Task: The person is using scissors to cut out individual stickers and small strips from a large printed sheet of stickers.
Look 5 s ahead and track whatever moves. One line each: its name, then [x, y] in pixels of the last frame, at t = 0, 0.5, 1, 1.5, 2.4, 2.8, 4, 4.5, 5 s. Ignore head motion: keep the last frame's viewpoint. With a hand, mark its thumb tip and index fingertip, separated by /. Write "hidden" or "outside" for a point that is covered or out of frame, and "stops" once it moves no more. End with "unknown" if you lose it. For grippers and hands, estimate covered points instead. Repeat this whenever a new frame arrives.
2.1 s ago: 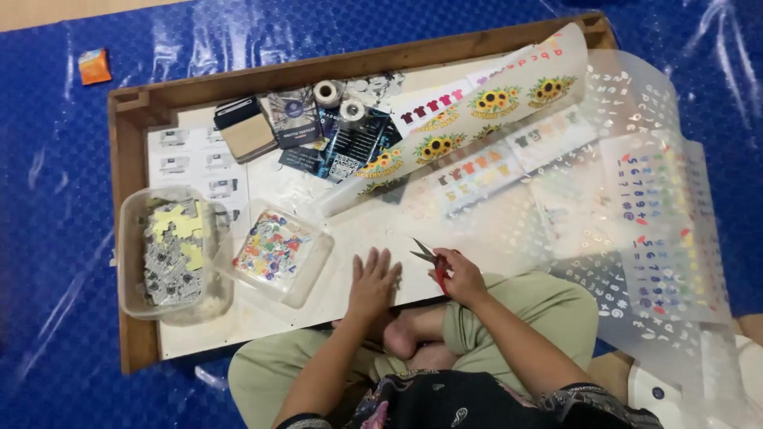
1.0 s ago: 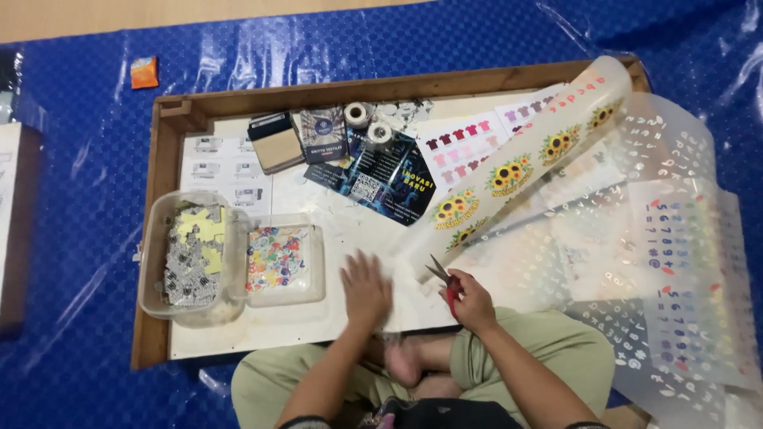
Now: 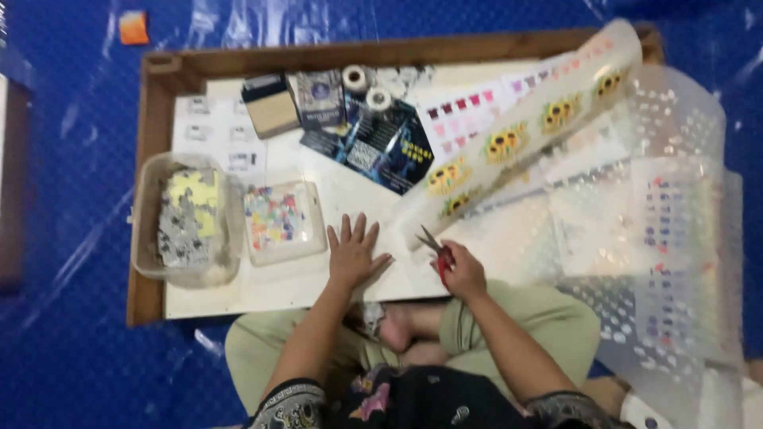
red-handled scissors: [440, 253] [446, 260] [460, 240] [445, 239] [486, 214] [461, 224] [433, 269] [429, 267] [389, 253]
curled sunflower sticker sheet: [520, 137] [520, 137] [527, 158] [511, 138] [538, 127] [524, 126] [519, 144] stops
clear film offcut strip: [373, 317] [373, 317] [373, 317] [373, 317] hidden hidden hidden hidden [393, 324]
left hand: [388, 255]/[375, 226] [430, 281]/[413, 253] [417, 276]/[389, 240] [439, 295]/[417, 261] [451, 263]/[440, 228] [431, 315]/[441, 288] [409, 323]/[415, 301] [390, 324]/[393, 313] [374, 329]/[374, 312]
right hand: [434, 265]/[443, 242] [432, 271]/[447, 251] [443, 238]/[460, 234] [420, 242]/[452, 223] [470, 219]/[498, 198] [431, 249]/[468, 210] [421, 289]/[436, 253] [419, 282]/[434, 253] [381, 269]/[397, 243]

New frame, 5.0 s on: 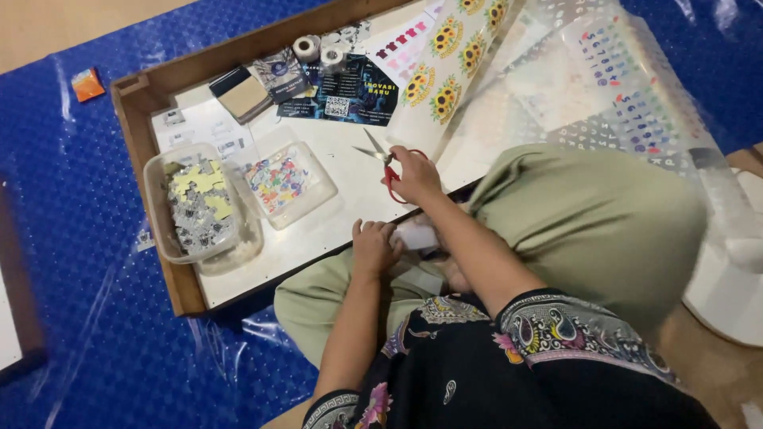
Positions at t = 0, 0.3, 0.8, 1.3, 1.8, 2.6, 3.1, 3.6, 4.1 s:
red-handled scissors: [387, 162] [425, 150] [461, 157] [458, 174] [438, 186] [441, 191] [413, 208] [399, 194] [394, 210]
clear film offcut strip: [415, 238] [400, 247] [432, 254] [419, 248] [377, 240] [377, 240] hidden hidden hidden
small purple sticker piece: hidden hidden hidden hidden hidden hidden [411, 222] [392, 215] [378, 227]
left hand: [400, 241]/[394, 227] [375, 221]/[375, 216] [417, 258]/[418, 254] [399, 242]/[401, 234] [422, 232]/[422, 227] [424, 229]/[420, 217] [412, 226]/[411, 218] [393, 224]/[390, 224] [372, 231]/[371, 228]
right hand: [386, 179]/[391, 152] [422, 166]/[429, 144] [455, 173]/[462, 155] [450, 188]/[456, 169] [437, 203]/[436, 179] [442, 206]/[436, 186] [414, 222]/[408, 204] [392, 207]/[393, 190] [391, 226]/[388, 208]

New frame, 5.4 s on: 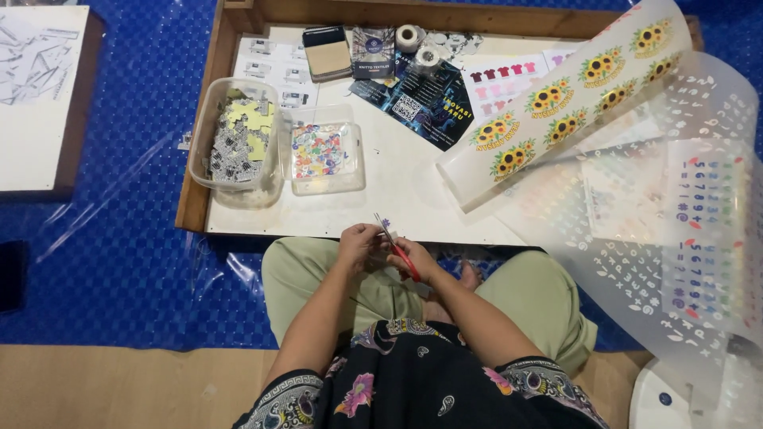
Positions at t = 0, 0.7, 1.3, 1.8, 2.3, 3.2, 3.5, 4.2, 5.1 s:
red-handled scissors: [396, 247] [396, 245] [394, 250] [395, 249] [396, 250] [412, 239] [411, 235] [412, 234] [396, 245]
small purple sticker piece: [385, 225] [386, 225] [381, 229] [383, 227] [381, 228] [396, 245] [392, 243] [398, 245] [383, 233]
left hand: [380, 229]/[377, 232] [381, 229]/[378, 232] [369, 221]/[372, 213] [375, 227]/[376, 217] [373, 226]/[376, 217] [394, 251]/[399, 242] [391, 247]/[395, 232] [396, 251]/[397, 250] [380, 226]/[378, 231]
right hand: [383, 257]/[387, 251] [382, 254]/[387, 249] [382, 259]/[386, 253] [381, 257]/[386, 256] [384, 260]/[389, 254] [401, 247]/[405, 230] [398, 248]/[402, 229] [404, 246]/[404, 228] [385, 258]/[387, 249]

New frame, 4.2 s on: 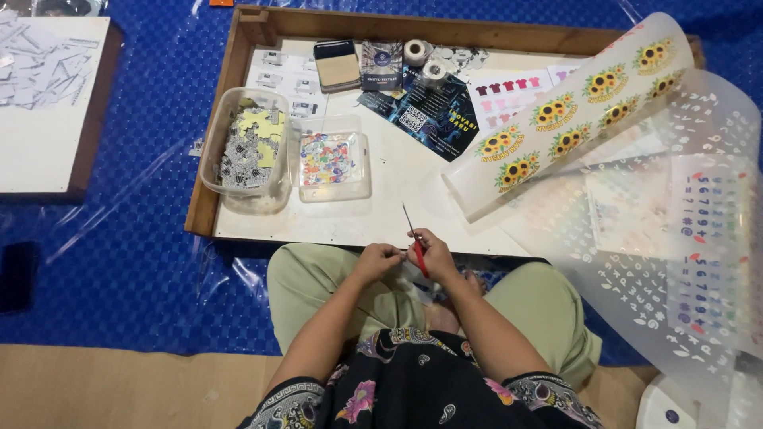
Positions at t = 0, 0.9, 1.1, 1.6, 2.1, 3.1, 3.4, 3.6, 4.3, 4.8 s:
red-handled scissors: [416, 242] [400, 253] stops
small purple sticker piece: [402, 253] [387, 241] stops
left hand: [400, 259]/[400, 259] [384, 234]/[382, 239] [385, 234]/[384, 240] [390, 235]/[387, 241] [388, 234]/[386, 239] [391, 238]/[389, 242] stops
right hand: [408, 254]/[408, 237] [389, 265]/[391, 257] [389, 265]/[391, 256] [387, 265]/[390, 258] [387, 264]/[391, 258] [389, 264]/[393, 260] stops

